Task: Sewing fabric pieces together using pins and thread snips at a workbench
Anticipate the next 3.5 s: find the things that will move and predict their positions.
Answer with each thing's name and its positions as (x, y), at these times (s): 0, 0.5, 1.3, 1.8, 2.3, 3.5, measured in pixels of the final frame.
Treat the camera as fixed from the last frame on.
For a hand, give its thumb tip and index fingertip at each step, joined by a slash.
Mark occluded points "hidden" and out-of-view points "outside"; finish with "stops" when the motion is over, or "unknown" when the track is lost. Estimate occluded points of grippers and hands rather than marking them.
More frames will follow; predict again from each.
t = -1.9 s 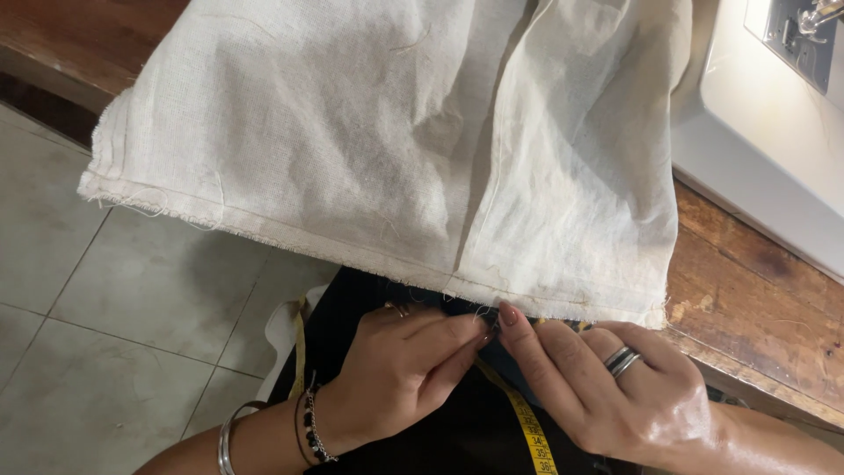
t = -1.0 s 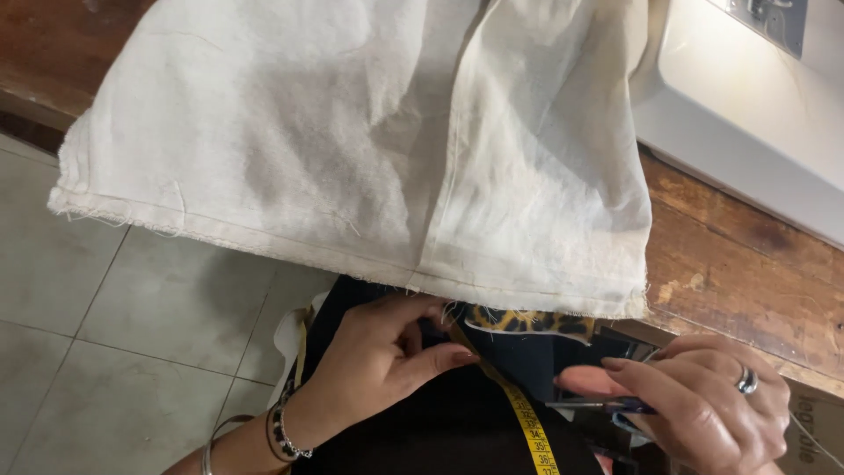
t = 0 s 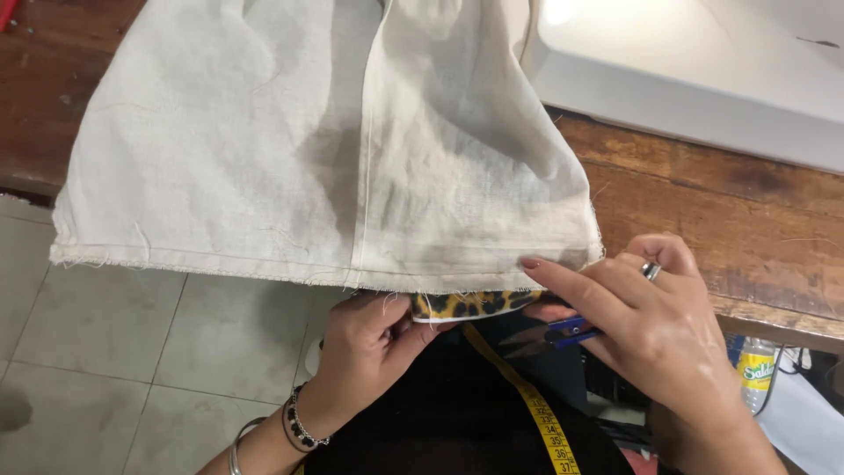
cream and tan fabric piece with leopard trim: (336, 132) (322, 84) (328, 110) (324, 131) (323, 166) (331, 173)
blue thread snips: (554, 335) (705, 247) (733, 242) (592, 358) (601, 385) (531, 335)
left hand: (443, 320)/(395, 344) (469, 240)/(469, 188) (519, 287)/(521, 275) (441, 343)/(447, 340) (440, 357)/(425, 360) (453, 332)/(461, 318)
right hand: (537, 306)/(532, 257) (599, 218)/(593, 213) (595, 204)/(600, 210) (546, 320)/(560, 304) (619, 409)/(606, 375) (518, 344)/(554, 352)

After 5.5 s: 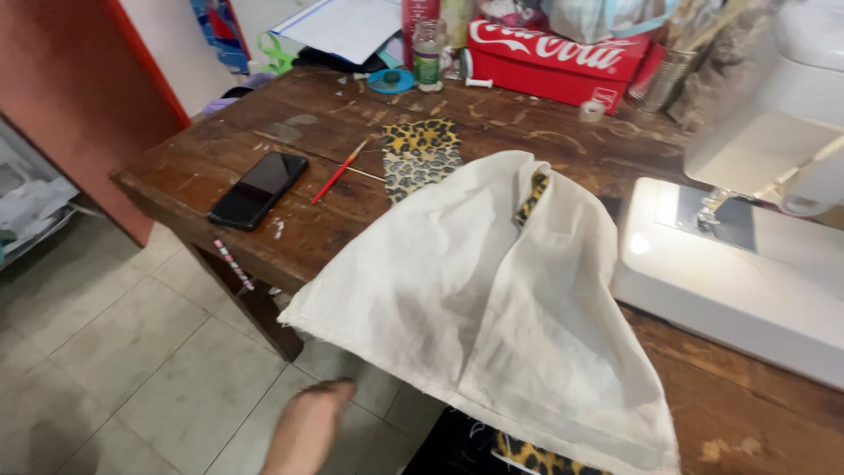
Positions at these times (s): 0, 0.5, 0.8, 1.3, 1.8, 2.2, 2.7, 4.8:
cream and tan fabric piece with leopard trim: (488, 310) (501, 274) (509, 252) (527, 205) (723, 136) (627, 93) (483, 219) (460, 240)
blue thread snips: hidden (843, 439) (812, 409) outside stops

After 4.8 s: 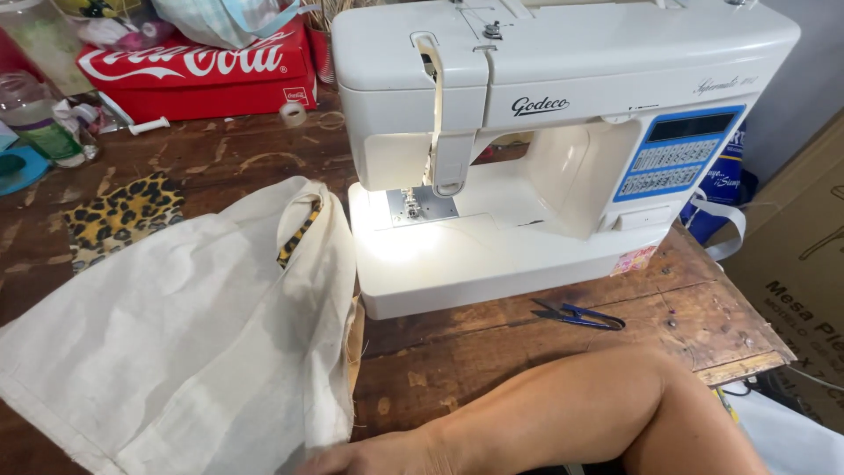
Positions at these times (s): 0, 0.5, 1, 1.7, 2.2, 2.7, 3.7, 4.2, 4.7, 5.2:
cream and tan fabric piece with leopard trim: (218, 343) (202, 363) (201, 371) (199, 382) (205, 377) (215, 378) (241, 358) (224, 362) (225, 368) (177, 358)
right hand: outside outside outside (360, 358)/(329, 381) (373, 394)/(344, 394) (356, 438)/(348, 421) outside outside outside (316, 384)/(319, 386)

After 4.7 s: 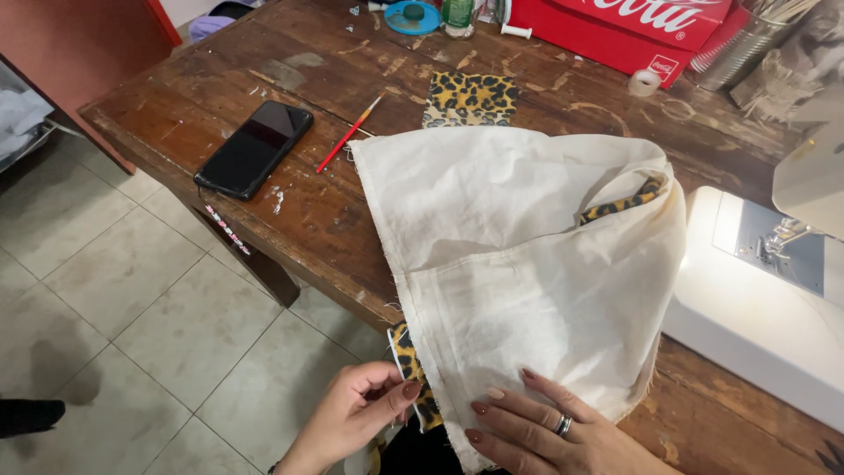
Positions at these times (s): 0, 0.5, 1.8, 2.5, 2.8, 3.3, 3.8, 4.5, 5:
cream and tan fabric piece with leopard trim: (521, 264) (543, 236) (601, 240) (648, 228) (578, 289) (507, 283) (497, 274) (515, 281) (521, 281)
left hand: (419, 388)/(409, 407) (423, 280)/(395, 203) (438, 196)/(424, 186) (437, 99)/(425, 100) (371, 220)/(332, 218) (418, 317)/(412, 283) (488, 440)/(487, 364) (467, 342)/(477, 337) (461, 350)/(454, 338)
right hand: (509, 464)/(474, 435) (627, 340)/(616, 341) (756, 279)/(738, 278) (828, 290)/(814, 265) (760, 379)/(797, 313) (689, 444)/(739, 380) (521, 387)/(509, 351) (523, 394)/(529, 346) (521, 387)/(528, 343)

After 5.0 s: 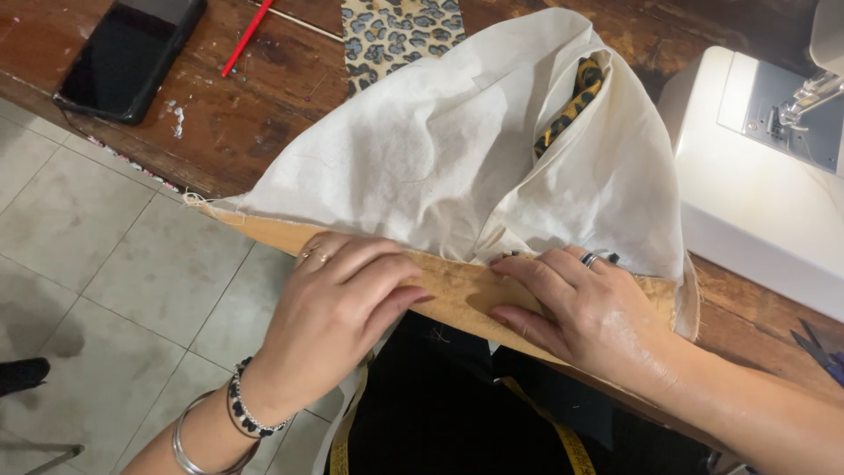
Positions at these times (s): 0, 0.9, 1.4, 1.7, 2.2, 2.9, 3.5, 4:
cream and tan fabric piece with leopard trim: (488, 191) (490, 186) (489, 188) (492, 185) (490, 186) (493, 194) (456, 204) (460, 241)
left hand: (421, 282)/(411, 269) (406, 286)/(399, 280) (404, 279)/(404, 275) (434, 348)/(428, 344) (493, 363)/(492, 361) (468, 372)/(466, 372) (381, 383)/(392, 385) (387, 386)/(395, 359)
right hand: (493, 310)/(500, 262) (495, 309)/(502, 260) (496, 308)/(503, 261) (496, 309)/(505, 263) (497, 308)/(506, 261) (503, 312)/(504, 266) (519, 360)/(529, 322) outside/(461, 431)

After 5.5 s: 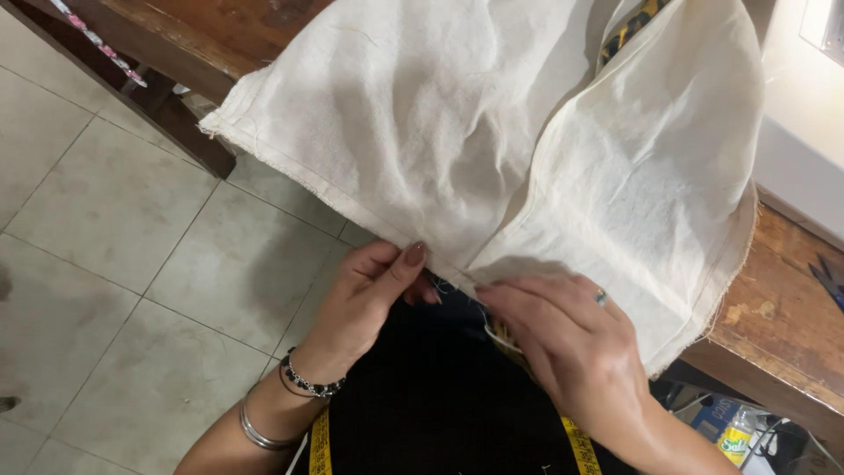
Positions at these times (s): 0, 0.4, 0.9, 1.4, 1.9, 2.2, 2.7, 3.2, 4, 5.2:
cream and tan fabric piece with leopard trim: (521, 152) (517, 137) (515, 140) (520, 143) (521, 141) (513, 130) (517, 134) (516, 129) (511, 132) (513, 138)
left hand: (421, 253)/(431, 279) (413, 257)/(409, 305) (413, 254)/(416, 298) (465, 322)/(473, 316) (455, 373)/(460, 367) (441, 393)/(438, 371) (467, 307)/(448, 322) (454, 282)/(416, 310) (452, 270)/(405, 308) (458, 293)/(436, 313)
right hand: (502, 318)/(488, 295) (446, 276)/(455, 263) (466, 344)/(470, 326) (460, 384)/(456, 368) (486, 315)/(466, 287) (490, 291)/(469, 274) (511, 280)/(514, 274) (514, 270)/(511, 263) (480, 313)/(481, 289) (491, 286)/(479, 266)

